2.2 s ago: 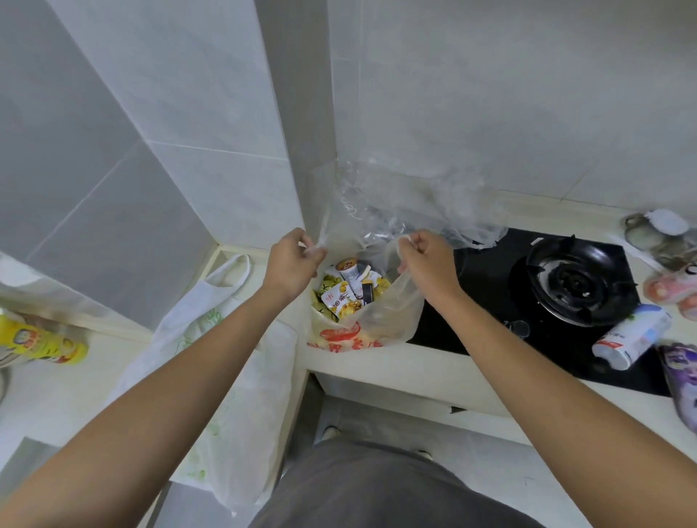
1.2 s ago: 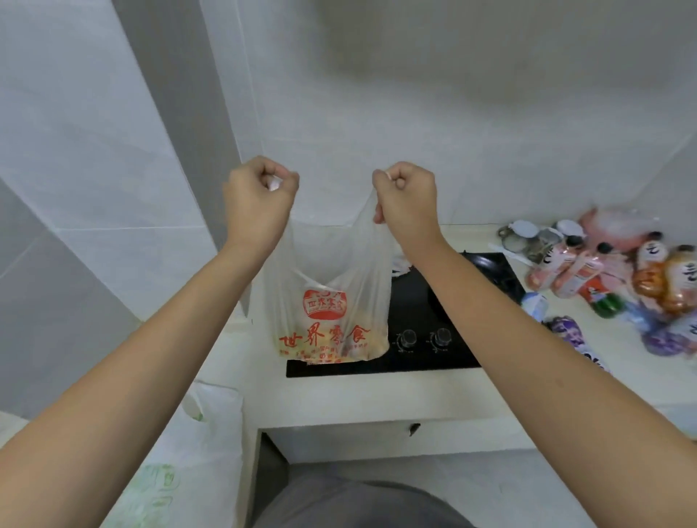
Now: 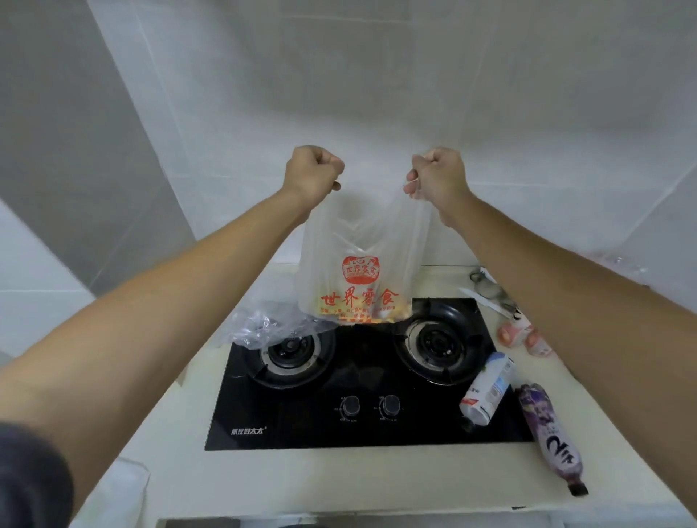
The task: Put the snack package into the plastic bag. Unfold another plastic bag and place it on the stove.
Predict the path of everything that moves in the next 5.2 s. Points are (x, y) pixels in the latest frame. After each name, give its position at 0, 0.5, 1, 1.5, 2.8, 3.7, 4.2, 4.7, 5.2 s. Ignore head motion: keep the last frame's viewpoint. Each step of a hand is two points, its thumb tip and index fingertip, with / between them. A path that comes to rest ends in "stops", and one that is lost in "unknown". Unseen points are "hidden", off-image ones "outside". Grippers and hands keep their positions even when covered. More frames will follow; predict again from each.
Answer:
translucent red-printed bag of snacks: (362, 267) (365, 275) (364, 283) (370, 278) stops
white plastic bag with green print: (118, 495) (118, 495) (118, 495) (118, 495) outside outside (83, 488) (135, 424) (179, 416)
left hand: (334, 171)/(337, 173) (338, 208)/(345, 213) (340, 250)/(335, 239) (244, 404)/(230, 385) (19, 472)/(24, 440) (36, 425)/(26, 417) outside outside (64, 459)/(70, 452)
right hand: (418, 161)/(419, 168) (417, 197)/(414, 198) (424, 229)/(418, 222) (322, 353)/(317, 337) (19, 522)/(64, 483) (95, 469)/(77, 474) (53, 397)/(51, 382) (110, 378)/(102, 360) (220, 425)/(213, 398)

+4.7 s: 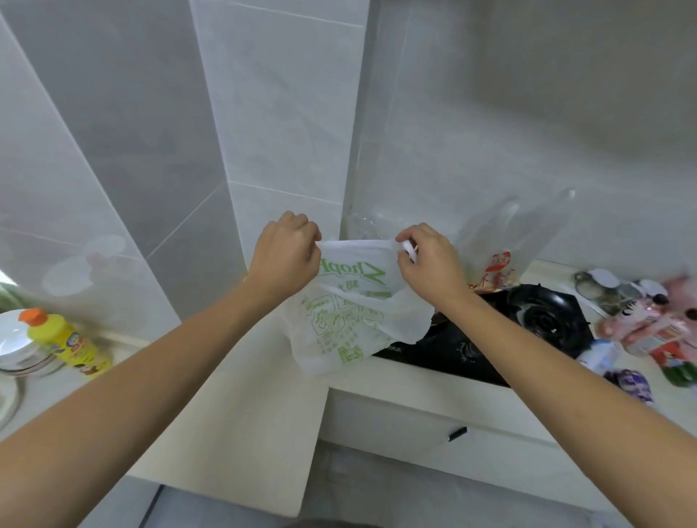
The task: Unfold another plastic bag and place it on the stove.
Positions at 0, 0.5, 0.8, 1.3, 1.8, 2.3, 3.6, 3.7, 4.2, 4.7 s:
white plastic bag with green print: (354, 305) (371, 315) (366, 324) (353, 334) (378, 336) (387, 342) (337, 321) (337, 318) (344, 344) (329, 308)
left hand: (306, 243)/(311, 240) (335, 307)/(335, 305) (331, 323)/(321, 326) (327, 352)/(306, 341) (332, 367)/(344, 350) (344, 339)/(334, 358) (281, 365)/(288, 334) (285, 364)/(296, 334) (301, 346)/(294, 356) (275, 337)/(254, 308)
right hand: (405, 252)/(398, 241) (430, 314)/(422, 296) (444, 325)/(402, 314) (393, 350)/(375, 317) (412, 333)/(410, 314) (424, 331)/(426, 335) (406, 346)/(397, 321) (398, 339)/(382, 327) (404, 335)/(408, 334) (384, 319)/(378, 293)

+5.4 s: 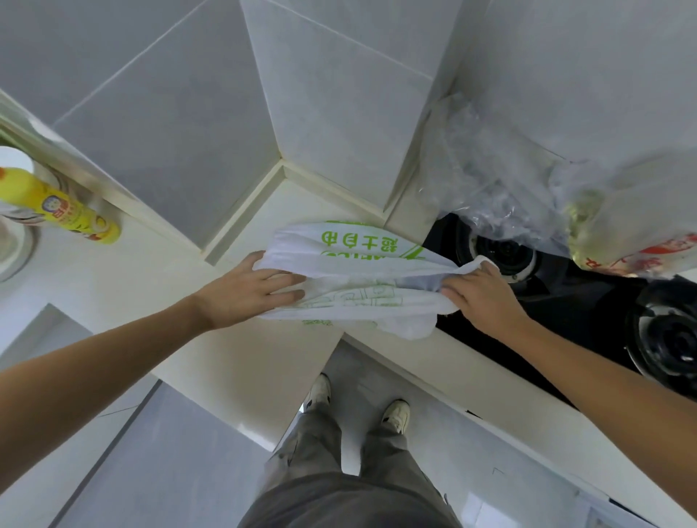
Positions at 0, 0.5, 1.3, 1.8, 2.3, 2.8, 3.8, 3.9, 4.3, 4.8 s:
white plastic bag with green print: (359, 281) (357, 301) (358, 304) (351, 282) (344, 271) (341, 268) (343, 271) (343, 270) (342, 280) (350, 271)
left hand: (259, 288)/(294, 284) (275, 323)/(309, 279) (267, 291)/(296, 292) (280, 303)/(281, 247) (261, 283)/(277, 263) (279, 296)/(284, 253) (281, 291)/(300, 260) (280, 288)/(303, 264) (292, 317)/(289, 260) (306, 290)/(299, 252)
right hand: (450, 286)/(452, 296) (437, 332)/(418, 307) (438, 316)/(418, 317) (415, 319)/(403, 267) (421, 287)/(409, 269) (400, 285)/(417, 264) (396, 284)/(392, 265) (392, 282)/(386, 273) (387, 311)/(393, 257) (387, 289)/(393, 255)

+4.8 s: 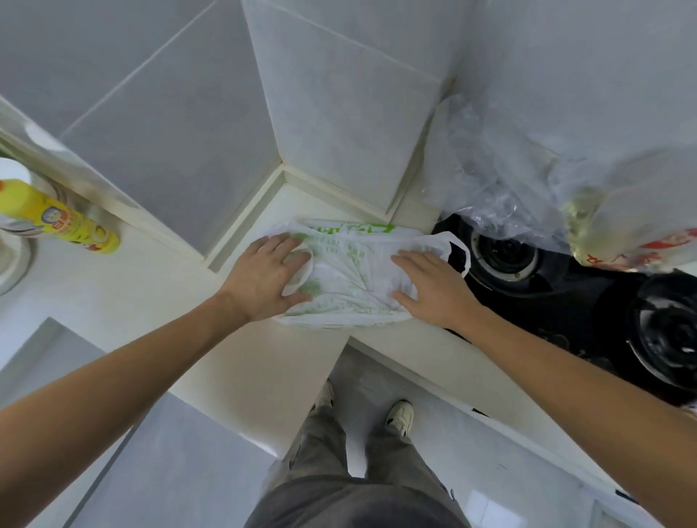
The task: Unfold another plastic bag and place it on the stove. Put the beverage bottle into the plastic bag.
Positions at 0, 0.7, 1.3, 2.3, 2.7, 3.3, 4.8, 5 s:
white and blue drink bottle: hidden outside outside outside outside outside (389, 459) (363, 386)
purple drink bottle: hidden outside outside outside outside outside (486, 422) (457, 355)
left hand: (312, 295)/(304, 257) (616, 404)/(608, 341) outside outside outside outside (460, 504)/(389, 480) (425, 412)/(364, 391)
right hand: (392, 292)/(397, 257) (659, 425)/(691, 382) outside outside outside outside (481, 464)/(495, 404) (449, 386)/(469, 340)

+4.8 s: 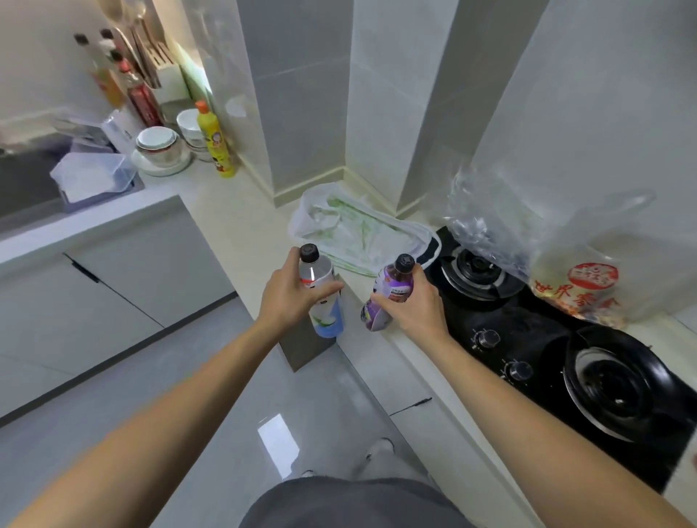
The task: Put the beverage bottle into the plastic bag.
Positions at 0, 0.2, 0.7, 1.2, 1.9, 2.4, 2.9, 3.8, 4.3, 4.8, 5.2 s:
white and blue drink bottle: (321, 294) (327, 257) (341, 195) (345, 180) (359, 186) (352, 185) stops
purple drink bottle: (389, 294) (391, 262) (379, 206) (368, 195) (379, 194) stops
left hand: (343, 281)/(313, 264) (349, 247)/(324, 231) (359, 188)/(341, 172) (355, 177)/(344, 159) (357, 179)/(357, 161) (352, 179)/(361, 156) (456, 309)/(474, 275) outside outside outside outside
right hand: (371, 300)/(395, 274) (375, 264)/(399, 247) (366, 208)/(385, 189) (354, 197)/(368, 178) (358, 190)/(378, 175) (371, 202)/(396, 195) (460, 330)/(500, 320) outside outside outside outside

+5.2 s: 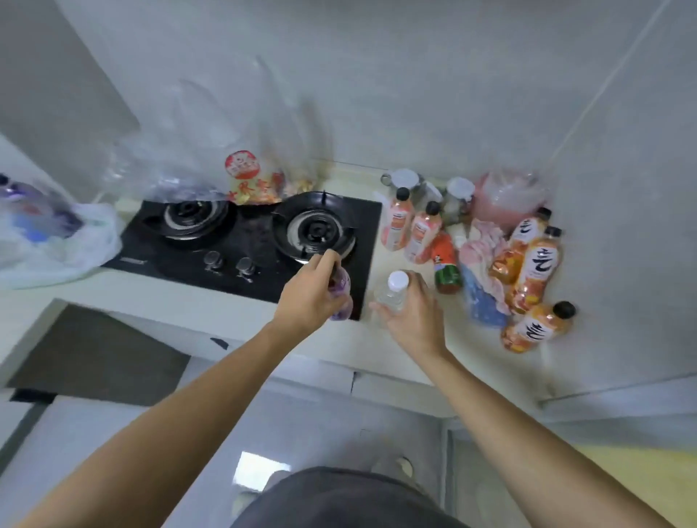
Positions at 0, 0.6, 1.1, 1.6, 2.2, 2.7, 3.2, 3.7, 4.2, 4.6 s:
purple drink bottle: (340, 290) outside outside (4, 201) (17, 196) (33, 190) (28, 191) outside outside hidden
clear water bottle with white cap: (390, 297) outside outside (13, 187) (26, 178) (34, 176) (29, 176) (5, 183) outside hidden
left hand: (343, 302)/(335, 279) outside outside (33, 211)/(10, 192) (41, 214)/(24, 195) (43, 202)/(43, 181) (37, 206)/(40, 178) (3, 193)/(7, 168) (121, 257)/(139, 220) (268, 325)/(289, 284)
right hand: (370, 307)/(396, 283) outside/(29, 290) outside/(18, 203) (32, 213)/(52, 191) (48, 204)/(65, 182) (60, 202)/(70, 179) (57, 202)/(68, 178) (39, 202)/(62, 180) (154, 282)/(190, 260) (306, 348)/(348, 329)

